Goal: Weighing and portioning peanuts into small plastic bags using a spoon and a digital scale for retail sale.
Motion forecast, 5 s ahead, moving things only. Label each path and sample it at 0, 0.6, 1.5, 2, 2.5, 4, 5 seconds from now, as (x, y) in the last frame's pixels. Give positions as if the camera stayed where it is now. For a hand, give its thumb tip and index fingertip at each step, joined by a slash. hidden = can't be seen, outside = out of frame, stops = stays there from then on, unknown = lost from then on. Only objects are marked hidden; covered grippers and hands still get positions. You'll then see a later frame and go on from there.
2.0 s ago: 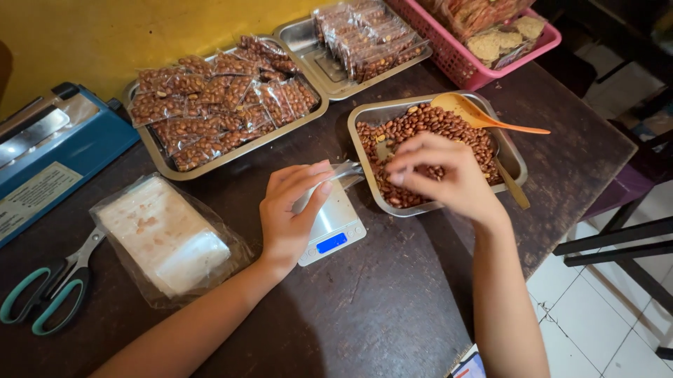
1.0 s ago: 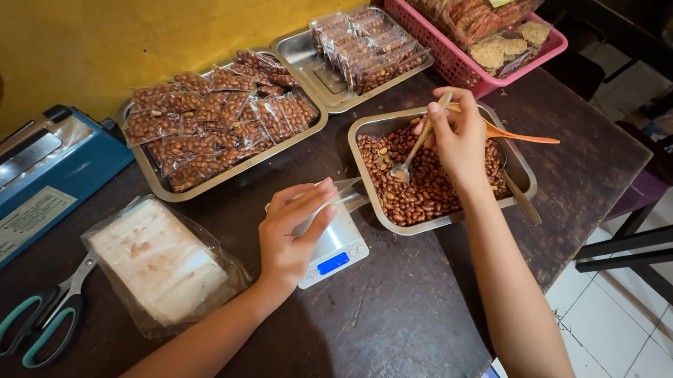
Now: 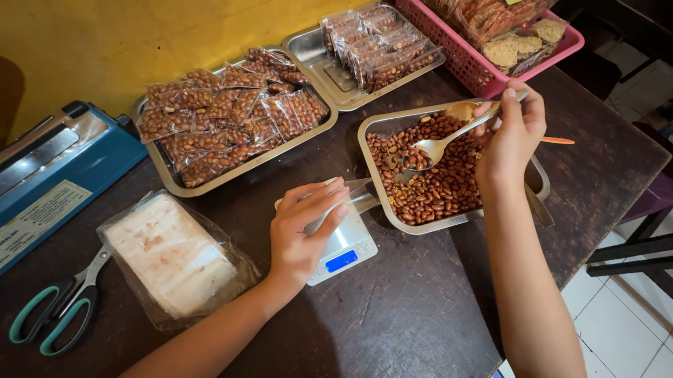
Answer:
metal spoon: (457, 133) (418, 151) (458, 120) (432, 134) (433, 135) (431, 150) (399, 167)
left hand: (346, 209)/(346, 190) (344, 207)/(344, 191) (345, 209)/(347, 198) (347, 213)/(346, 197) (353, 214)/(349, 198) (358, 231)/(328, 189) (361, 229)/(333, 192)
right hand: (512, 92)/(513, 85) (466, 101)/(465, 89) (527, 90)/(524, 91) (475, 97)/(479, 89) (480, 100)/(487, 91) (473, 102)/(477, 90) (438, 122)/(447, 106)

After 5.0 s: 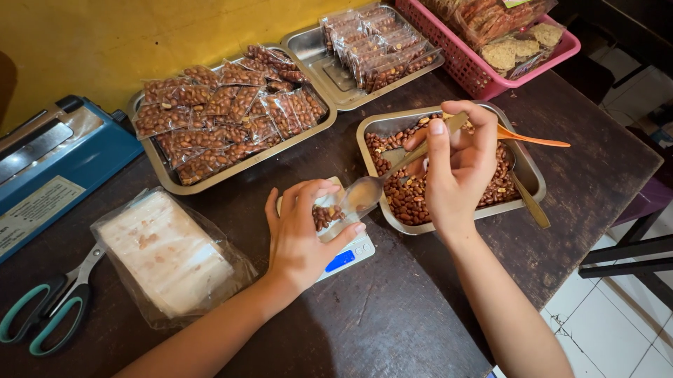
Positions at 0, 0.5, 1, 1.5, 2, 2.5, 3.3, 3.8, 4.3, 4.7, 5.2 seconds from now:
metal spoon: (400, 166) (436, 145) (448, 130) (421, 132) (424, 136) (434, 135) (432, 141) (437, 143) (429, 149) (421, 157) (406, 161)
left hand: (360, 228)/(332, 190) (359, 231)/(331, 186) (313, 193)/(317, 182) (279, 181)/(288, 179) (270, 180)/(281, 178) (269, 176)/(278, 173) (352, 227)/(329, 179) (348, 225)/(337, 189) (342, 215)/(345, 194) stops
right hand: (439, 121)/(449, 105) (489, 97)/(498, 85) (500, 95)/(501, 90) (465, 101)/(464, 100) (469, 106)/(471, 103) (482, 105)/(485, 98) (477, 108)/(479, 98) (483, 105)/(484, 96) (473, 108)/(472, 97) (458, 110)/(458, 99) (444, 116)/(443, 102)

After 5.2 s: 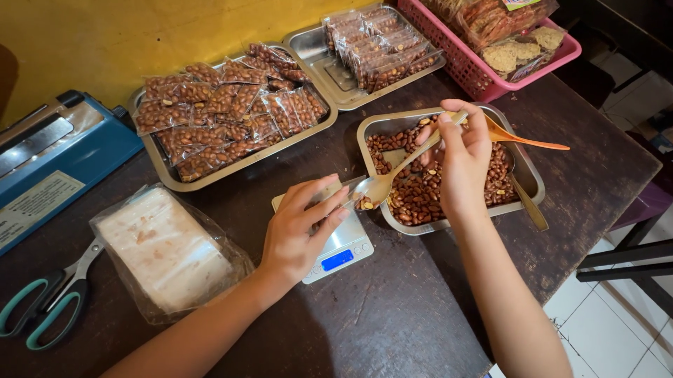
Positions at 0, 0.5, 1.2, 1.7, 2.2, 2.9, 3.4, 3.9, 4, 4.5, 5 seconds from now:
metal spoon: (407, 161) (418, 157) (411, 157) (453, 132) (451, 131) (427, 139) (448, 140) (429, 149) (431, 148) stops
left hand: (344, 213)/(347, 189) (334, 202)/(337, 180) (343, 209)/(344, 185) (329, 198)/(317, 163) (302, 187)/(294, 160) (292, 180)/(294, 163) (322, 191)/(311, 169) (352, 220)/(337, 182) (356, 226)/(341, 187) (344, 208)/(344, 202) (334, 200)/(334, 193)
right hand: (446, 116)/(445, 103) (463, 112)/(460, 100) (458, 122)/(461, 106) (521, 102)/(521, 95) (510, 101)/(512, 94) (475, 112)/(479, 104) (502, 105)/(508, 93) (472, 110)/(476, 100) (474, 111)/(476, 101) (485, 108)/(490, 94) (477, 113)/(481, 102)

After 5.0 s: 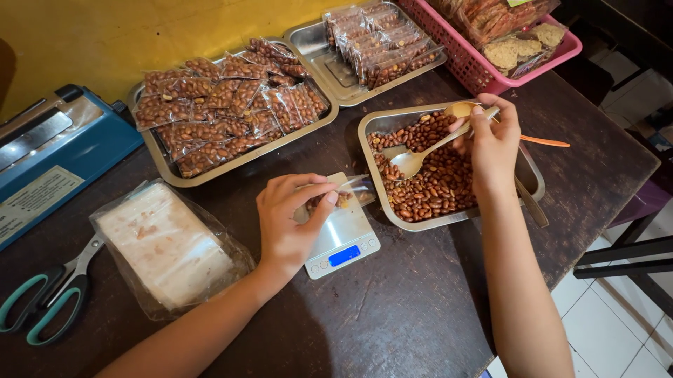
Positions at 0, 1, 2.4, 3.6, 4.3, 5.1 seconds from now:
metal spoon: (436, 145) (427, 150) (434, 144) (435, 151) (448, 146) (453, 146)
left hand: (335, 196)/(335, 189) (336, 198)/(337, 191) (346, 208)/(334, 182) (328, 194)/(330, 185) (333, 196)/(331, 188) (345, 209)/(341, 200)
right hand: (478, 110)/(482, 98) (490, 116)/(496, 104) (481, 103)/(484, 91) (476, 107)/(479, 93) (494, 108)/(497, 97) (504, 107)/(509, 95)

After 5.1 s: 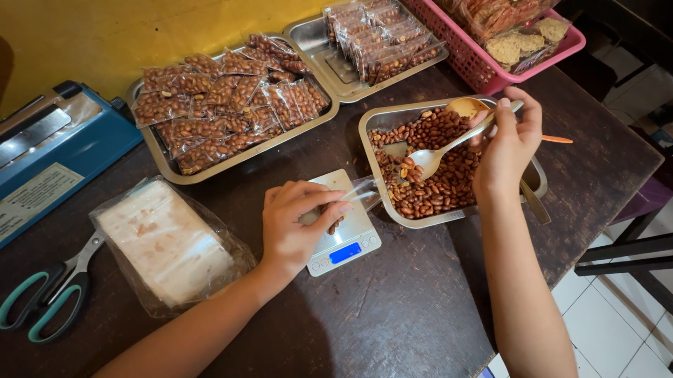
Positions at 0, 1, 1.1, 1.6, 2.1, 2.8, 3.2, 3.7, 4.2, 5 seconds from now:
metal spoon: (454, 143) (413, 161) (409, 164) (455, 140) (459, 138) (458, 140) (458, 140) (452, 142) (436, 149) (446, 146)
left hand: (345, 206)/(341, 197) (345, 204)/(345, 193) (346, 204)/(345, 193) (349, 208)/(345, 197) (331, 191)/(336, 191) (316, 182)/(324, 189) (313, 182)/(322, 187) (315, 182)/(323, 188) (315, 182)/(324, 190) (352, 209)/(342, 189)
right hand: (507, 103)/(512, 91) (457, 115)/(471, 95) (449, 126)/(465, 106) (520, 100)/(522, 95) (521, 101)/(527, 96) (516, 102)/(524, 97) (516, 101)/(522, 97) (506, 100)/(513, 89) (482, 106)/(486, 96) (497, 105)/(501, 97)

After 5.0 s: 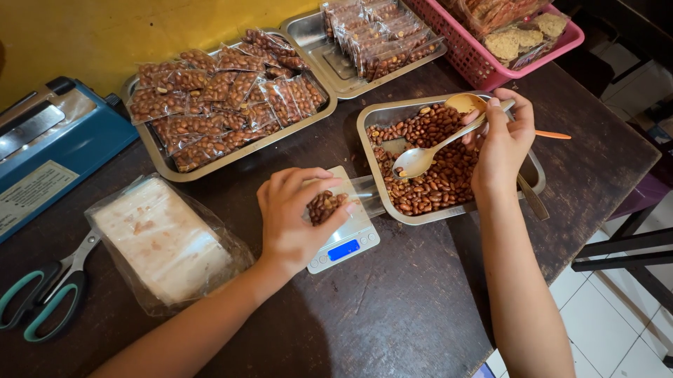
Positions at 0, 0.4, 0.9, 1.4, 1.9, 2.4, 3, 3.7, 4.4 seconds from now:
metal spoon: (445, 142) (441, 145) (419, 156) (443, 145) (453, 138) (443, 141) (448, 139) (457, 130) hidden
left hand: (350, 206)/(340, 185) (344, 199)/(344, 192) (345, 200)/(344, 189) (344, 199)/(343, 191) (342, 201)/(342, 190) (329, 193)/(338, 190) (322, 188)/(328, 181) (331, 197)/(334, 187) (328, 194)/(329, 178)
right hand: (496, 101)/(499, 92) (492, 100)/(495, 91) (470, 108)/(476, 93) (504, 106)/(513, 91) (510, 98)/(514, 88) (493, 100)/(498, 91) (500, 101)/(504, 93) (515, 93)/(522, 87) (390, 152)/(382, 155)

